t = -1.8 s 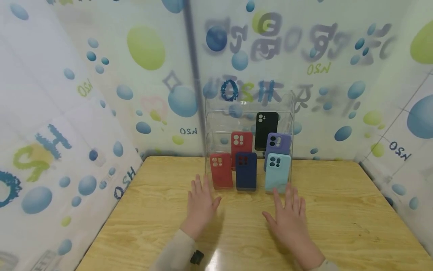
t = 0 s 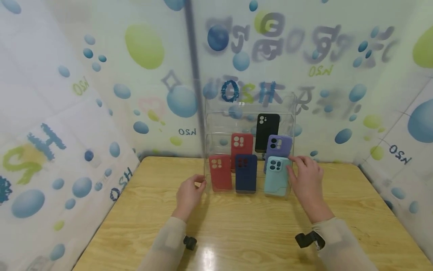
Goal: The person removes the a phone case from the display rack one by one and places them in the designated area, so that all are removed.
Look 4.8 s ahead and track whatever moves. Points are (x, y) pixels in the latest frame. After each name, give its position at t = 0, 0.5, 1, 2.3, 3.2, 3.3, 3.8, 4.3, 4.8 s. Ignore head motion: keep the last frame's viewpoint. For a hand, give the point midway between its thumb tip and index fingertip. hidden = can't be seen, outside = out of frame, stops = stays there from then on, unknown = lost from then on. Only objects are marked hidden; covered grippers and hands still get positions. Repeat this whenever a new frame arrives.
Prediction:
light blue phone case: (277, 176) (277, 177) (278, 175) (228, 207) (218, 226) (217, 226) (216, 229) stops
right hand: (285, 162) (287, 164) (286, 163) (234, 189) (223, 201) (223, 201) (221, 205) stops

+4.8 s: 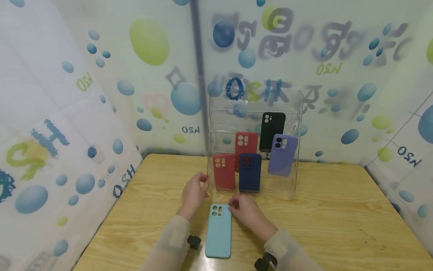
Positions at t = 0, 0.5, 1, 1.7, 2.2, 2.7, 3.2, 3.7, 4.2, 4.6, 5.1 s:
navy blue phone case: (250, 173) (250, 173) (250, 173) (250, 173) (250, 172) (250, 172) (250, 173) (249, 174) (249, 173) (251, 171) (248, 184)
right hand: (225, 207) (230, 197) (241, 178) (254, 158) (257, 158) (256, 158) (257, 160) (256, 162) (255, 161) (257, 159) (255, 169)

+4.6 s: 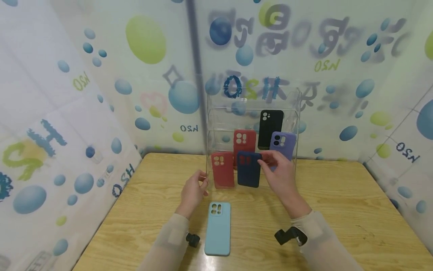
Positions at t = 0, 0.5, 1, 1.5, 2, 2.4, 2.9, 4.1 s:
navy blue phone case: (249, 169) (246, 182) (246, 204) (245, 215) (245, 222) (244, 226) (244, 227) (243, 230)
right hand: (255, 157) (253, 167) (252, 183) (250, 192) (248, 199) (247, 202) stops

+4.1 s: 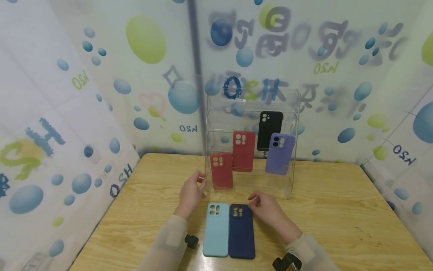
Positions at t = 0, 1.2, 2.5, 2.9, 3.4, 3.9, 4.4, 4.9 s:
red phone case: (222, 170) (222, 170) (222, 173) (225, 172) (235, 170) (250, 181) (268, 198) (273, 220)
right hand: (245, 203) (227, 158) (225, 159) (228, 162) (241, 156) (258, 162) (274, 178) (277, 196)

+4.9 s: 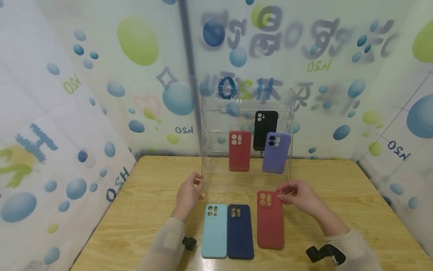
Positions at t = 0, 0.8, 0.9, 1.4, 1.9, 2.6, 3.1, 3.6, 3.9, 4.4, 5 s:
red phone case: (270, 220) (267, 227) (267, 228) stops
right hand: (274, 195) (267, 202) (267, 202) (268, 205) (266, 206) (274, 186) (281, 160) (285, 142) stops

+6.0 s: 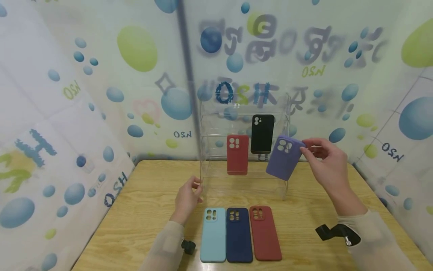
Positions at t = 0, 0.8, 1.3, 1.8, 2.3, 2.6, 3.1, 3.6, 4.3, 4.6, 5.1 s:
purple phone case: (284, 158) (289, 190) (293, 207) (293, 216) (292, 226) (292, 229) (292, 232) stops
right hand: (298, 145) (298, 172) (298, 186) (296, 193) (293, 201) (292, 204) (291, 208) (290, 208) (268, 186) (256, 173) (249, 152)

